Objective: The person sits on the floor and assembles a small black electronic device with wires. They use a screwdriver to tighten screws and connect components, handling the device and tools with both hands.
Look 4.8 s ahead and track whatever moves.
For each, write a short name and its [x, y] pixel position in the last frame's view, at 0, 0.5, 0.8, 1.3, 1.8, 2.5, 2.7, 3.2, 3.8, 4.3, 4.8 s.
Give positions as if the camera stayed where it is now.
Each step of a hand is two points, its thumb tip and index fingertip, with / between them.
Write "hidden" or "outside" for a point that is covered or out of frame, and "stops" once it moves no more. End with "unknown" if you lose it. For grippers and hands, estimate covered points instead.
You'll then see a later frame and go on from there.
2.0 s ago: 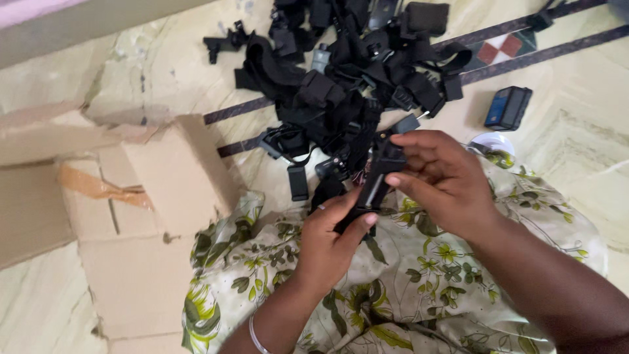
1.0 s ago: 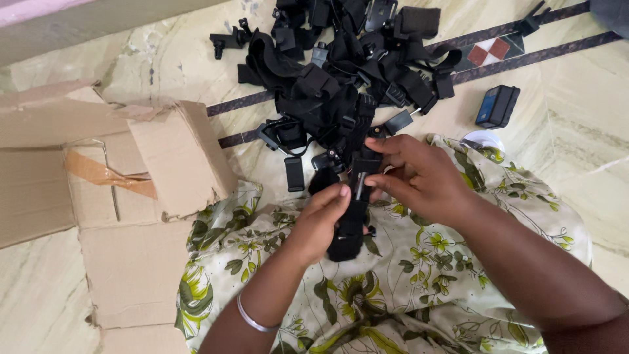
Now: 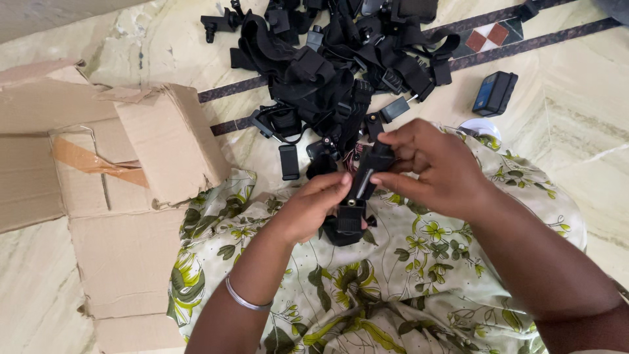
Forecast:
black phone holder clamp: [369, 172] [382, 161] [367, 166] [359, 169] [356, 173] [357, 178] [352, 185] [367, 150] [365, 150] [367, 159] [369, 163]
black head strap with mount: [347, 223] [350, 224] [352, 226] [350, 227] [347, 230] [340, 220] [335, 224] [327, 213] [335, 218] [343, 230] [347, 236]
left hand: [345, 174]/[368, 188] [318, 161]/[369, 160] [321, 163]/[376, 171] [322, 162]/[375, 172] [329, 165]/[367, 179] [330, 176]/[345, 171] [332, 206]/[346, 176] [348, 173]/[359, 154] [342, 169]/[357, 165] [351, 175]/[365, 173] [354, 181]/[370, 177]
right hand: [382, 180]/[386, 140] [394, 169]/[402, 124] [380, 178]/[380, 133] [373, 177]/[367, 135] [367, 179]/[359, 138] [370, 190]/[371, 150] [367, 195]/[368, 161] [383, 164]/[395, 129] [381, 160]/[389, 120] [378, 167]/[383, 126] [379, 171]/[383, 133]

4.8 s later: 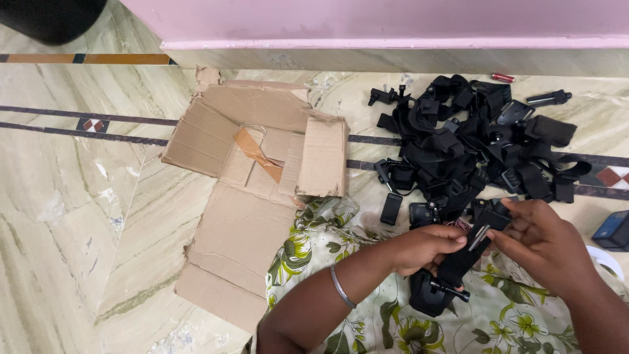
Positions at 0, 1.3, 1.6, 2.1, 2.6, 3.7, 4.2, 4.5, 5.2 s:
black head strap with mount: [435, 288] [422, 281] [423, 283] stops
left hand: [462, 240]/[475, 245] [463, 242]/[473, 252] [462, 244]/[469, 249] [465, 243]/[466, 254] [463, 243]/[464, 248] [473, 245]/[466, 248] [476, 265]/[468, 252] [481, 261]/[468, 246] [483, 250]/[465, 236]
right hand: [493, 237]/[506, 208] [482, 241]/[503, 219] [483, 244]/[506, 218] [484, 242]/[505, 220] [481, 239]/[504, 215] [486, 237]/[507, 212] [486, 236]/[507, 211] [489, 236]/[512, 212] [495, 228]/[519, 207]

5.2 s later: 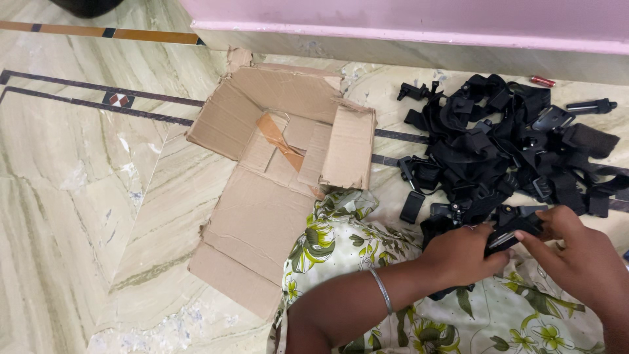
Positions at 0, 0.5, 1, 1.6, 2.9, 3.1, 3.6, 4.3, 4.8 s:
black phone holder clamp: [510, 235] [512, 233] [509, 228] [503, 221] [515, 234] [516, 235] [515, 235] [511, 239] [511, 239]
black head strap with mount: [444, 289] [447, 289] [448, 288] [448, 280] [434, 235] stops
left hand: [507, 258]/[487, 244] [506, 258]/[488, 240] [501, 254]/[483, 237] [497, 247]/[484, 227] [506, 261]/[493, 230] [509, 262]/[498, 232] [507, 260]/[495, 234] stops
right hand: [519, 238]/[546, 219] [520, 235]/[547, 220] [514, 238]/[538, 206] [505, 242]/[534, 195] [548, 227]/[542, 212] [545, 229]/[543, 213] [550, 222]/[552, 213] [534, 227]/[544, 223] [528, 223]/[546, 234]

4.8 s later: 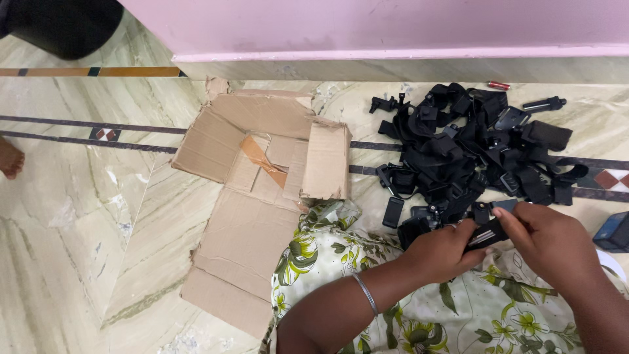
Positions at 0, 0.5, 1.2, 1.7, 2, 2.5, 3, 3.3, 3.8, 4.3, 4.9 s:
black phone holder clamp: [486, 234] [489, 233] [492, 232] [483, 227] [485, 228] [490, 219] [488, 226] [486, 217] [486, 219] [487, 219] [482, 216]
black head strap with mount: [414, 235] [414, 237] [417, 235] [426, 233] [424, 217] [427, 217] [432, 221] [438, 265] stops
left hand: [484, 255]/[469, 231] [488, 256]/[468, 237] [487, 253]/[466, 234] [485, 246]/[479, 224] [485, 244]/[476, 227] [483, 240]/[475, 218] [484, 244]/[475, 222] [480, 239]/[474, 219] [479, 242]/[473, 221] [480, 244]/[476, 220] [480, 240]/[467, 196]
right hand: [498, 217]/[516, 226] [512, 230]/[509, 214] [514, 227]/[513, 210] [511, 217]/[513, 203] [504, 211]/[530, 219] [525, 201]/[531, 167] [506, 206]/[511, 184] [523, 200]/[530, 184] [510, 201]/[514, 189] [511, 193]/[514, 193] [513, 207]/[510, 196]

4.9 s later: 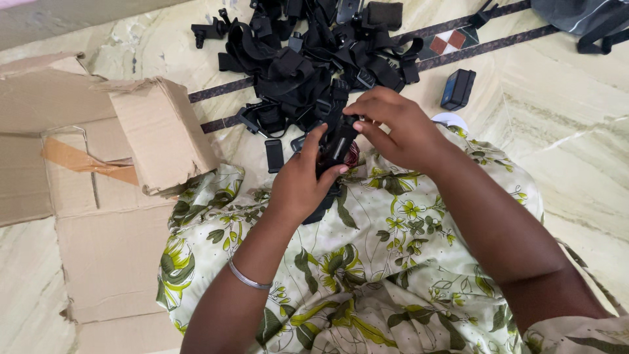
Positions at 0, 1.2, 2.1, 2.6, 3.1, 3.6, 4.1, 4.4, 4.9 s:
black phone holder clamp: [339, 145] [342, 146] [314, 129] [338, 105] [307, 124] [309, 131] stops
black head strap with mount: [321, 206] [322, 204] [317, 181] [336, 176] [329, 172] stops
left hand: [347, 168]/[322, 124] [348, 170]/[329, 131] [313, 143]/[295, 118] [285, 110]/[284, 102] [283, 110]/[277, 102] [287, 115]/[278, 101] [291, 111]/[286, 97] [298, 114]/[285, 98] [298, 109]/[290, 90]
right hand: [358, 128]/[354, 115] [361, 125]/[355, 92] [319, 171]/[313, 123] [340, 156]/[343, 107] [329, 172]/[324, 119] [328, 178]/[323, 125] [327, 175]/[323, 125] [327, 179]/[324, 127] [326, 178]/[322, 130]

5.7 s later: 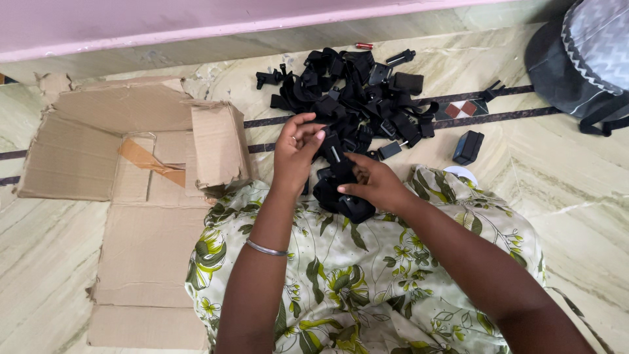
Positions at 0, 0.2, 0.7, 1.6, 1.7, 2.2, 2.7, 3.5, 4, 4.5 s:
left hand: [322, 133]/[315, 115] [320, 132]/[313, 114] [332, 137]/[320, 113] [323, 132]/[320, 119] [318, 130]/[322, 118] [321, 132]/[322, 114] [323, 133]/[322, 113] [326, 131]/[326, 109] [331, 132]/[318, 113] [326, 133]/[319, 113]

